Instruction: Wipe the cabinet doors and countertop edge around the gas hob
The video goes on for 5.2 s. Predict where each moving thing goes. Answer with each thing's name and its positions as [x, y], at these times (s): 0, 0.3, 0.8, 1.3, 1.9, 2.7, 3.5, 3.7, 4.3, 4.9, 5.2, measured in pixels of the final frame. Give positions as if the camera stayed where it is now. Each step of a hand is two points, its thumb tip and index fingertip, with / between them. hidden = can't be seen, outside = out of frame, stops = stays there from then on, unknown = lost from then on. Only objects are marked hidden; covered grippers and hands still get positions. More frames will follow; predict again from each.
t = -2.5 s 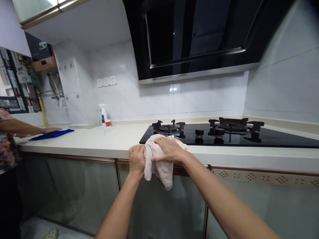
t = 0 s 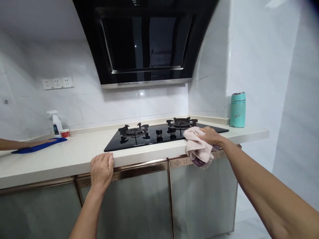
pale pink cleaning cloth: [198, 147] [186, 150] [123, 163] [124, 164] [133, 161] [150, 161] [83, 177] [63, 182] [156, 162] [158, 163] [126, 169]
left hand: [112, 158]/[113, 154] [112, 157]/[113, 155] [112, 158]/[113, 156] [111, 158]/[112, 156] [132, 157]/[130, 145] [157, 162]/[154, 147] unknown
right hand: [195, 135]/[197, 133] [185, 138]/[188, 137] [119, 152]/[124, 146] [121, 155]/[122, 145] [134, 140]/[131, 144] [158, 137]/[158, 141] [157, 141]/[158, 140] [157, 141]/[157, 140] [158, 138]/[158, 140] stops

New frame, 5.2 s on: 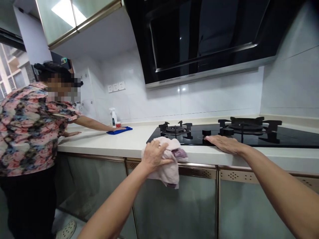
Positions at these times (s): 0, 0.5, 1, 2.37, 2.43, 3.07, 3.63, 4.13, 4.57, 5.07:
pale pink cleaning cloth: [165, 161] [130, 161] [130, 160] [205, 166] [204, 165] [167, 161] [134, 160] [129, 160] [136, 160] [172, 162]
left hand: [173, 162]/[167, 146] [131, 151]/[128, 142] [134, 145]/[132, 143] [225, 159]/[209, 148] [224, 160]/[209, 148] [175, 156]/[169, 146] [134, 150]/[132, 142] [128, 147]/[125, 142] [135, 147]/[131, 141] [177, 152]/[172, 144]

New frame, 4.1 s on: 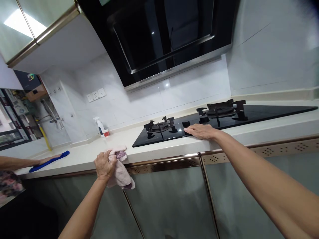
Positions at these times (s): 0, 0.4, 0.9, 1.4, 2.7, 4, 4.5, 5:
pale pink cleaning cloth: [118, 169] [125, 168] [159, 160] [184, 156] [126, 166] [183, 159] [171, 161] [168, 163]
left hand: [114, 156]/[111, 151] [121, 154]/[117, 149] [162, 150]/[156, 143] [193, 149]/[185, 139] [124, 157]/[121, 150] [191, 143]/[183, 133] [171, 148]/[169, 136] [152, 139]/[153, 140]
right hand: [184, 128]/[186, 134] [184, 129]/[186, 132] [184, 129]/[186, 132] [185, 129]/[186, 132] [185, 129]/[186, 133] [186, 126]/[187, 133] [168, 139]/[167, 134] [155, 153]/[157, 143]

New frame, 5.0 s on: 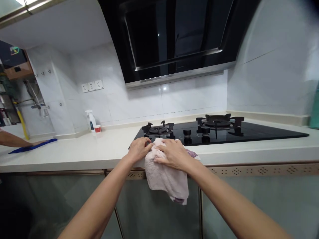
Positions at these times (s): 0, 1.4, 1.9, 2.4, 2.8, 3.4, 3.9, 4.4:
pale pink cleaning cloth: [167, 173] [259, 159] [187, 169] [169, 173] [222, 170] [242, 165] [259, 159] [188, 161]
right hand: [155, 160]/[157, 149] [249, 137]/[257, 136] [173, 158]/[179, 149] [160, 167]/[160, 152] [211, 164]/[210, 146] unknown

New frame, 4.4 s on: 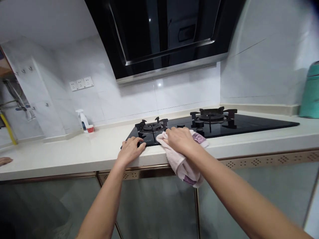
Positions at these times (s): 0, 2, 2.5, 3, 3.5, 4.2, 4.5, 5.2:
pale pink cleaning cloth: [182, 157] [220, 154] [197, 157] [184, 155] [168, 159] [193, 160] hidden hidden
right hand: [163, 137]/[168, 136] [203, 131]/[205, 131] [179, 135]/[184, 137] [165, 139]/[169, 140] [150, 144]/[151, 144] [177, 143]/[174, 138] unknown

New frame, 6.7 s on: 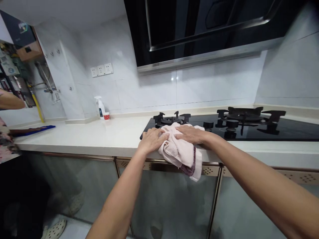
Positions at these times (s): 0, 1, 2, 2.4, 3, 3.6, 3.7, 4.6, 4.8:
pale pink cleaning cloth: [180, 149] [175, 144] [149, 136] [142, 134] [160, 142] [187, 147] [184, 148] [128, 149] [149, 152]
left hand: [169, 135]/[166, 135] [174, 138]/[170, 129] unknown
right hand: [174, 135]/[174, 129] [199, 134]/[196, 134] stops

